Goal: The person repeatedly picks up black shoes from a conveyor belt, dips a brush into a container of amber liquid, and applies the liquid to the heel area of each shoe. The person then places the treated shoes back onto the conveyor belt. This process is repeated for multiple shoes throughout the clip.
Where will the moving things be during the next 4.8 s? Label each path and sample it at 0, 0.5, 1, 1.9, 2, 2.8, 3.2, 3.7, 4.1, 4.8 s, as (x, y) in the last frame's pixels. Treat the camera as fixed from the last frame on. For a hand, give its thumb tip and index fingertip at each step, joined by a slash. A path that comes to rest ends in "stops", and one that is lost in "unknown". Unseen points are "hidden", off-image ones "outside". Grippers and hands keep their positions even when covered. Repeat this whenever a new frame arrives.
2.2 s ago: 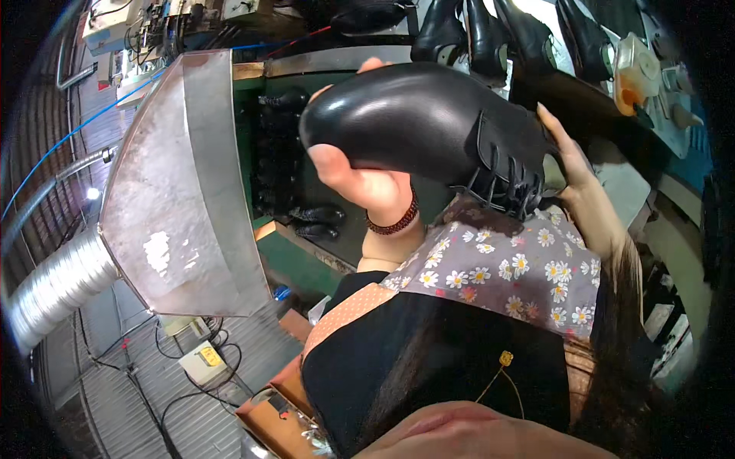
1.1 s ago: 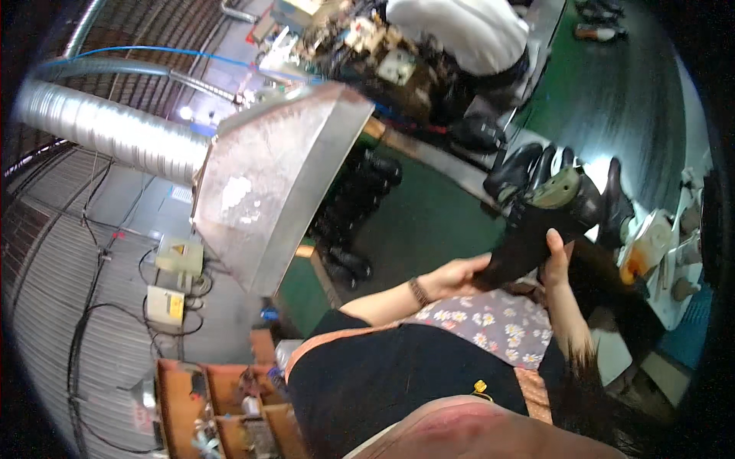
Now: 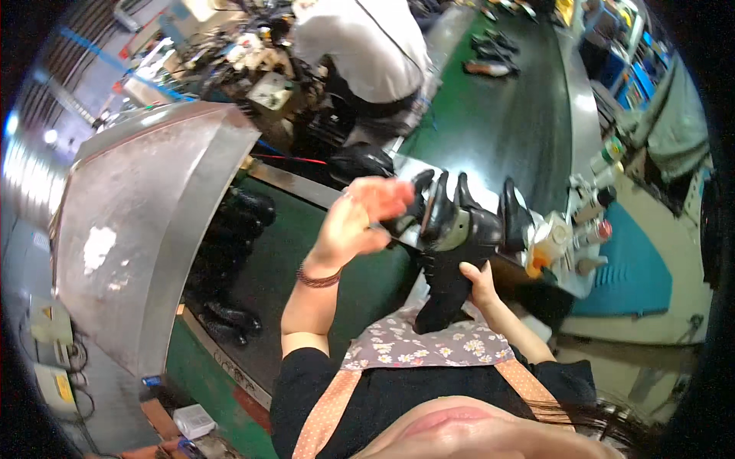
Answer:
black leather lace-up shoe: (456, 264) (465, 268) (431, 278) (407, 271) (405, 272) (391, 266) (393, 270) (438, 240) (460, 260) (454, 270)
green-handled glue brush: (563, 265) (563, 265) (563, 265) (548, 252) (548, 253) (538, 264) (542, 267) (558, 222) (538, 240) (527, 246)
left hand: (392, 260)/(394, 207) (464, 292)/(479, 258) (430, 297)/(436, 269) (396, 286)/(404, 256) (395, 286)/(403, 256) (390, 284)/(383, 254) (389, 289)/(385, 258) (438, 266)/(437, 217) (455, 283)/(463, 229) (441, 295)/(454, 238)
right hand: (462, 266)/(463, 244) (455, 301)/(476, 265) (548, 295)/(525, 305) (527, 275)/(529, 279) (525, 274)/(528, 279) (531, 276)/(530, 296) (527, 276)/(526, 296) (572, 241)/(557, 248) (571, 263)/(547, 265) (533, 272)/(530, 269)

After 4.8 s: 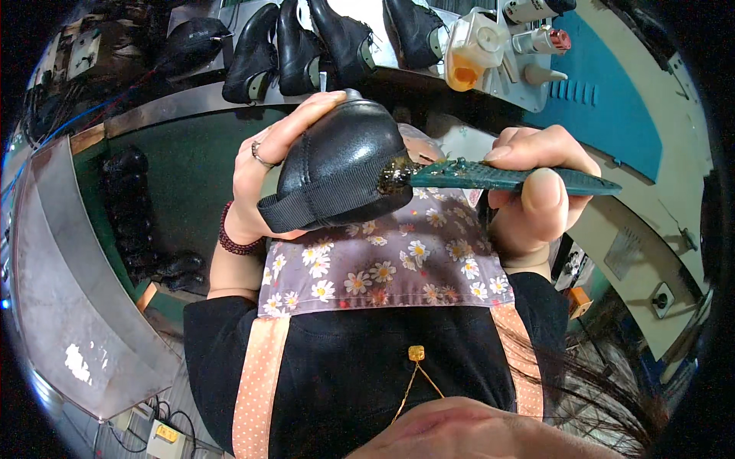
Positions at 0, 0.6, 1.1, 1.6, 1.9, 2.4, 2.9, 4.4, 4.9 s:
black leather lace-up shoe: (342, 164) (341, 174) (342, 181) (343, 178) (342, 178) (343, 174) (326, 174) (332, 171) (335, 167)
green-handled glue brush: (500, 178) (540, 193) (517, 175) (513, 182) (512, 180) (516, 158) (532, 170) (474, 259) (486, 277)
left hand: (333, 223)/(324, 99) (342, 221)/(343, 113) (346, 217)/(345, 118) (342, 207)/(344, 118) (338, 201)/(342, 118) (336, 198)/(343, 113) (314, 224)/(330, 111) (342, 215)/(334, 111) (345, 215)/(339, 106)
right hand: (509, 175)/(499, 154) (592, 192)/(549, 168) (546, 172)/(530, 150) (554, 186)/(536, 170) (537, 180)/(524, 161) (531, 132)/(535, 128) (555, 116)/(541, 123) (441, 291)/(492, 242) (456, 312)/(503, 253)

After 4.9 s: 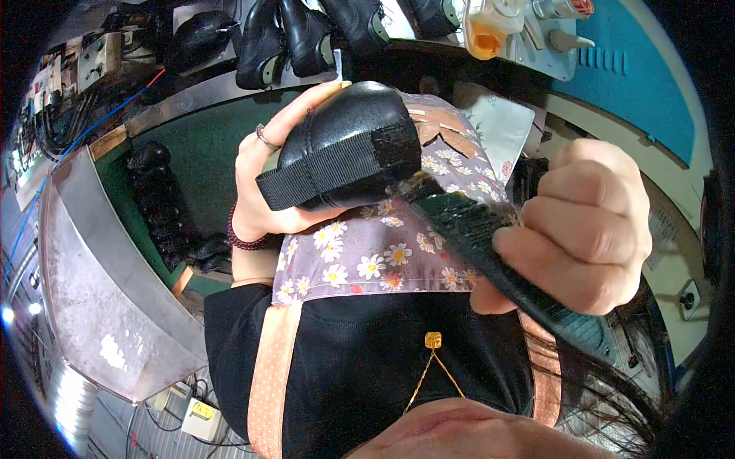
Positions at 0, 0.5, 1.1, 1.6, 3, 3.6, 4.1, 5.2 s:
black leather lace-up shoe: (345, 147) (346, 158) (343, 168) (323, 162) (335, 174) (312, 174) (261, 205) (241, 195)
green-handled glue brush: (505, 264) (551, 217) (562, 153) (530, 126) (409, 136) (442, 61) (458, 35) (431, 18)
left hand: (360, 195)/(342, 83) (345, 207)/(336, 99) (331, 216)/(332, 106) (326, 217)/(313, 91) (340, 224)/(337, 108) (338, 201)/(307, 99) (314, 206)/(252, 169) (278, 167)/(261, 202)
right hand: (473, 301)/(524, 237) (506, 274)/(529, 162) (528, 195)/(542, 131) (495, 143)/(506, 122) (414, 41)/(394, 82) (435, 49)/(439, 56) (449, 22)/(456, 31) (411, 5)/(439, 12)

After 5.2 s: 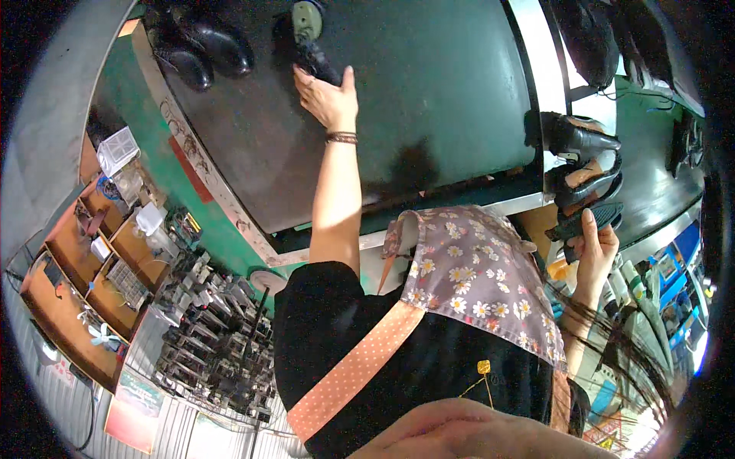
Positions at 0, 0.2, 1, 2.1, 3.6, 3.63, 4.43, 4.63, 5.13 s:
black leather lace-up shoe: (310, 46) (270, 16) (276, 27) stops
black leather lace-up shoe: (578, 135) (578, 135) (571, 129) (431, 123) (604, 339) (604, 341) (601, 352) (602, 351) (597, 361)
green-handled glue brush: (583, 223) (586, 227) (574, 280) (524, 244) (577, 343) (577, 344) (571, 361) (569, 346) (580, 365)
left hand: (351, 70)/(293, 68) (307, 31)/(253, 43) (514, 135)/(542, 109) (419, 104)/(391, 109) (547, 287)/(592, 247) (548, 289)/(591, 249) (547, 296)/(587, 267) (545, 299)/(586, 265) (536, 322)/(575, 270)
right hand: (588, 211)/(587, 228) (587, 216)/(586, 227) (571, 282)/(577, 273) (531, 237)/(522, 239) (586, 347)/(577, 333) (586, 349)/(577, 334) (575, 368)/(574, 342) (571, 337)/(574, 335) (585, 366)/(578, 357)

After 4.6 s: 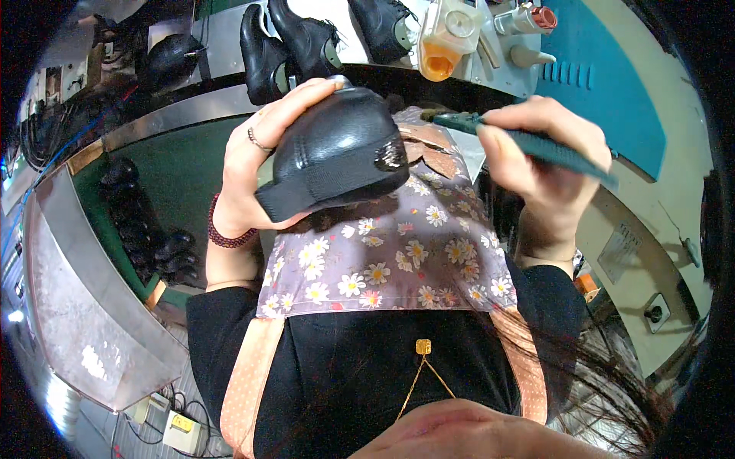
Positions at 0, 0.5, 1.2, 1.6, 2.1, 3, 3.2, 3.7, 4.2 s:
black leather lace-up shoe: (338, 149) (347, 165) (360, 174) (361, 173) (367, 175) (322, 171) (317, 162) (319, 168) (324, 173)
green-handled glue brush: (519, 143) (547, 157) (547, 165) (539, 152) (540, 145) (506, 139) (488, 236) (475, 255) (495, 248)
left hand: (335, 185)/(326, 87) (344, 223)/(348, 98) (352, 224)/(365, 110) (355, 231)/(362, 111) (358, 227)/(369, 113) (326, 206)/(316, 105) (319, 205)/(314, 104) (320, 209)/(315, 110) (322, 214)/(320, 113)
right hand: (484, 136)/(505, 118) (542, 154)/(532, 148) (534, 143)/(532, 151) (528, 134)/(530, 145) (523, 124)/(521, 122) (471, 138)/(479, 140) (444, 245)/(470, 193) (430, 261)/(465, 216) (443, 274)/(474, 211)

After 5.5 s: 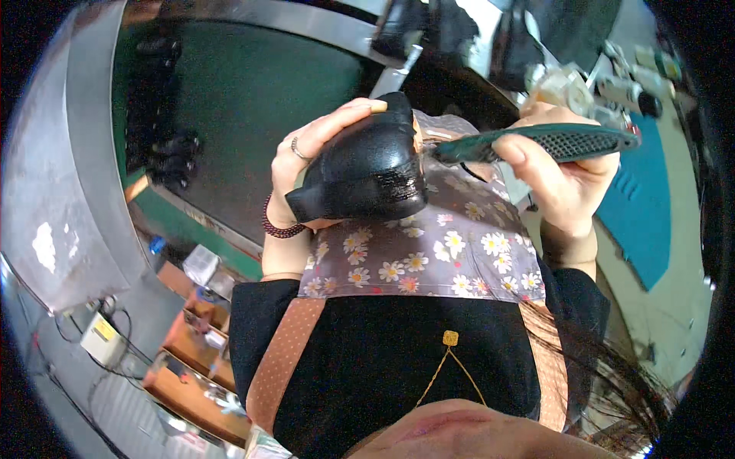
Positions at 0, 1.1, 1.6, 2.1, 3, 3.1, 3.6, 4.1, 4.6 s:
black leather lace-up shoe: (365, 164) (205, 120) (194, 131) stops
black leather lace-up shoe: hidden (272, 85) (257, 87) (377, 98) (398, 98) (396, 94) (362, 95) (358, 97) (398, 111)
green-handled glue brush: (531, 145) (513, 138) (530, 147) (557, 161) (548, 176) (553, 174) (532, 156) (533, 155) (523, 150)
left hand: (370, 189)/(359, 109) (209, 103)/(186, 134) (248, 71)/(231, 101) (372, 128)/(351, 85) (390, 120)/(409, 67) (382, 115)/(400, 67) (347, 116)/(361, 77) (344, 118)/(360, 78) (391, 134)/(410, 79)
right hand: (496, 155)/(500, 140) (494, 125)/(509, 151) (520, 132)/(526, 162) (545, 150)/(544, 157) (554, 167)/(545, 166) (556, 164)/(547, 166) (529, 144)/(529, 150) (531, 142)/(525, 157) (538, 145)/(524, 154)

